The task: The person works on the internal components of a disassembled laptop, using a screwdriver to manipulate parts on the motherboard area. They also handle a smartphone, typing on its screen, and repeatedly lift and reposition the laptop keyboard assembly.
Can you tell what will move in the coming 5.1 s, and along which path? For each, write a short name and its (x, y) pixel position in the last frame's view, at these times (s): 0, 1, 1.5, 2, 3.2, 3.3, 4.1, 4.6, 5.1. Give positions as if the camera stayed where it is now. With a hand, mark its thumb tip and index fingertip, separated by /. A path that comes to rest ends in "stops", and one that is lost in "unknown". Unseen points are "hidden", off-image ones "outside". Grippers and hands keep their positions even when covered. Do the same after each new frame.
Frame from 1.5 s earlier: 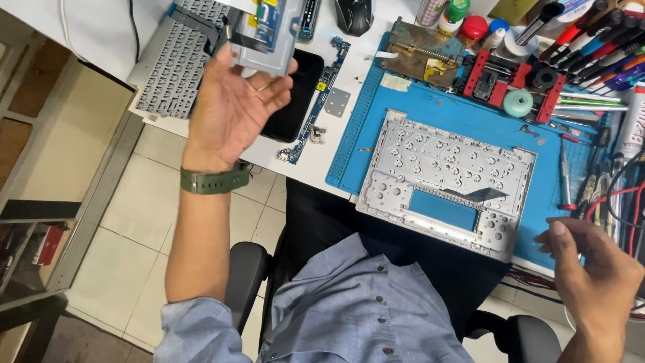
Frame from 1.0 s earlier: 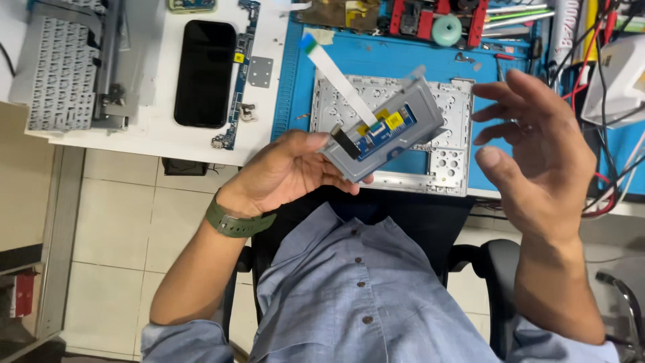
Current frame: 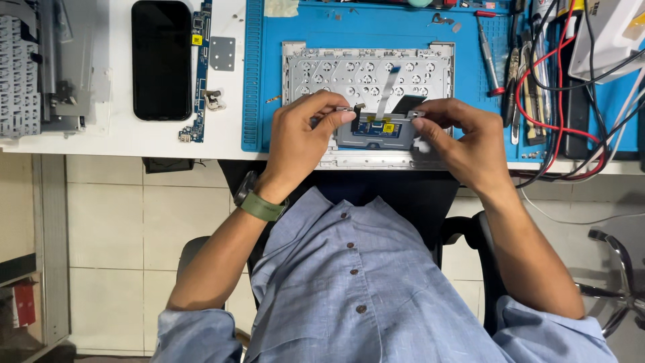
grey touchpad module with blue board and ribbon cable: (377, 129) (378, 126) (374, 130) (374, 135) (371, 140) (372, 141) (380, 146) stops
small metal hinge bracket: (213, 100) (213, 100) (213, 100) (213, 100) (213, 100) (213, 100) (213, 100) (213, 100) (198, 71)
left hand: (354, 115)/(350, 112) (354, 106)/(353, 111) (350, 112)/(348, 105) (192, 65)/(165, 46) (341, 137)/(344, 117) (345, 139)/(344, 117) (351, 149)/(340, 117) (195, 85)/(148, 48) (190, 101)/(104, 50)
right hand: (412, 125)/(417, 113) (414, 114)/(422, 104) (408, 120)/(414, 109) (410, 122)/(412, 116) (411, 128)/(415, 121) (411, 129)/(415, 124) stops

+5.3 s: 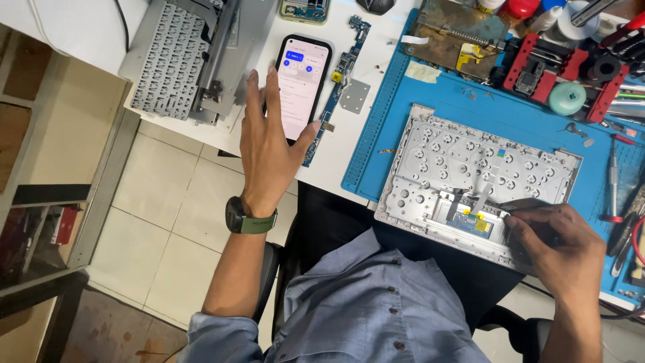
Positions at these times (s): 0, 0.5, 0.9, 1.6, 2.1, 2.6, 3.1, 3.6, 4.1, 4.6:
grey touchpad module with blue board and ribbon cable: (470, 224) (471, 222) (472, 223) (471, 222) (471, 224) (477, 224) (486, 226) stops
left hand: (318, 126)/(273, 76) (338, 211)/(324, 195) (336, 228)/(325, 216) (340, 200)/(308, 178) (341, 198)/(310, 175) (397, 252)/(401, 249) (471, 255)/(464, 195) (449, 209)/(454, 196) (456, 199)/(454, 199) (460, 198)/(459, 196)

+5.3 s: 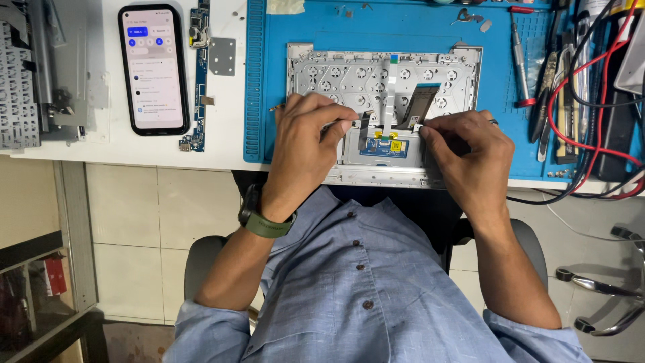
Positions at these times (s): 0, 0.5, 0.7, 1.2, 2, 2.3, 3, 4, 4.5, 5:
silver precision screwdriver with red cap: (520, 64) (520, 64) (520, 64) (520, 64) (520, 64) (520, 64) (520, 64) (585, 71) outside outside
left hand: (348, 129)/(356, 127) (349, 133)/(355, 134) (349, 133)/(353, 134) (350, 130)/(349, 133) (347, 142)/(349, 130) (347, 149)/(348, 142) (357, 166)/(344, 138) (357, 182)/(348, 146) (307, 178)/(317, 164) (297, 174)/(307, 162)
right hand: (425, 133)/(428, 129) (424, 139)/(427, 135) (423, 139)/(426, 135) (422, 137)/(428, 132) (424, 142)/(427, 136) (426, 152)/(422, 145) (438, 157)/(433, 144) (589, 83)/(592, 76) outside outside

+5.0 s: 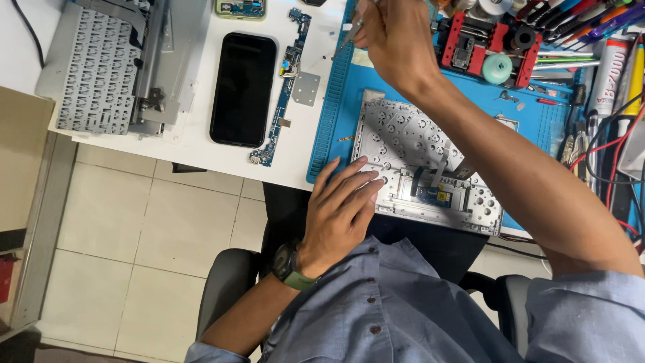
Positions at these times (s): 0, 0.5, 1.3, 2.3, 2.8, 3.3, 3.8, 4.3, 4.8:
silver precision screwdriver with red cap: (350, 36) (490, 179) (453, 170) stops
left hand: (373, 198)/(384, 189) (410, 209)/(412, 188) stops
right hand: (367, 10)/(364, 7) (500, 180)/(513, 164) (458, 172)/(466, 148) (460, 174)/(467, 151) (466, 174)/(477, 152) (463, 168)/(476, 148) (463, 164)/(476, 145) (465, 165)/(477, 145) (461, 171)/(477, 151)

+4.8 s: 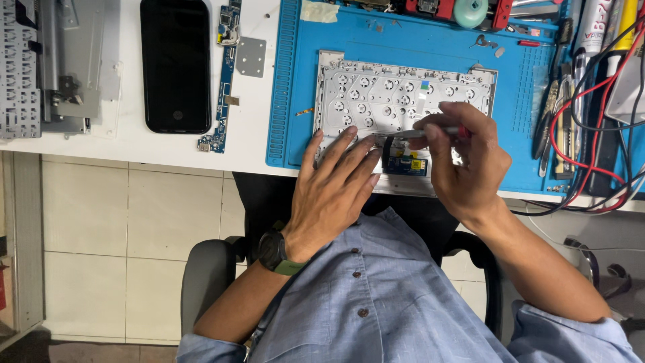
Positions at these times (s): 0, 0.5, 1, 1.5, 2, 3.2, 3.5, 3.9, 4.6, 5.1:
silver precision screwdriver with red cap: (420, 133) (422, 157) (422, 155) (398, 137) hidden outside outside (533, 129) (506, 162) (506, 164)
left hand: (382, 179)/(382, 159) (383, 180)/(382, 158) (382, 180)/(381, 159) (378, 181)/(379, 160) (376, 182)/(378, 159) (369, 181)/(371, 162) (369, 182)/(373, 163) (394, 182)/(396, 173) (436, 170)/(439, 159) (439, 168)/(447, 157)
right hand: (431, 135)/(446, 110) (435, 166)/(450, 150) (436, 167)/(451, 152) (407, 149)/(397, 125) (383, 150)/(372, 109) outside/(292, 8) outside (537, 120)/(571, 88) (515, 163)/(541, 153) (511, 159)/(535, 152)

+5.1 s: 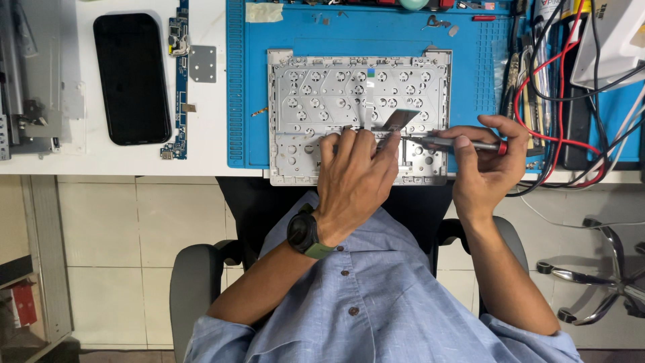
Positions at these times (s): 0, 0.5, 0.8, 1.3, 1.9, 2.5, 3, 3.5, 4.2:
black-cased smartphone: (133, 79) (133, 79) (133, 79) (133, 79) (133, 79) (133, 79) (127, 83) (240, 136) (308, 144)
silver precision screwdriver with red cap: (453, 143) (456, 141) (452, 142) (435, 137) (423, 120) (430, 132) (477, 112) (486, 141) (486, 141)
left hand: (392, 154)/(398, 142) (385, 156)/(391, 140) (366, 155)/(372, 140) (342, 150)/(347, 136) (318, 158)/(324, 142) (166, 78)/(124, 54) (168, 114)/(44, 81) (302, 187)/(177, 147) (299, 246)/(247, 143)
right hand: (464, 139)/(485, 129) (467, 141)/(492, 126) (463, 141)/(486, 126) (437, 137)/(441, 124) (418, 133)/(401, 100) (447, 152)/(427, 94) (481, 151)/(469, 133) (321, 165)/(325, 86) (359, 157)/(357, 76)

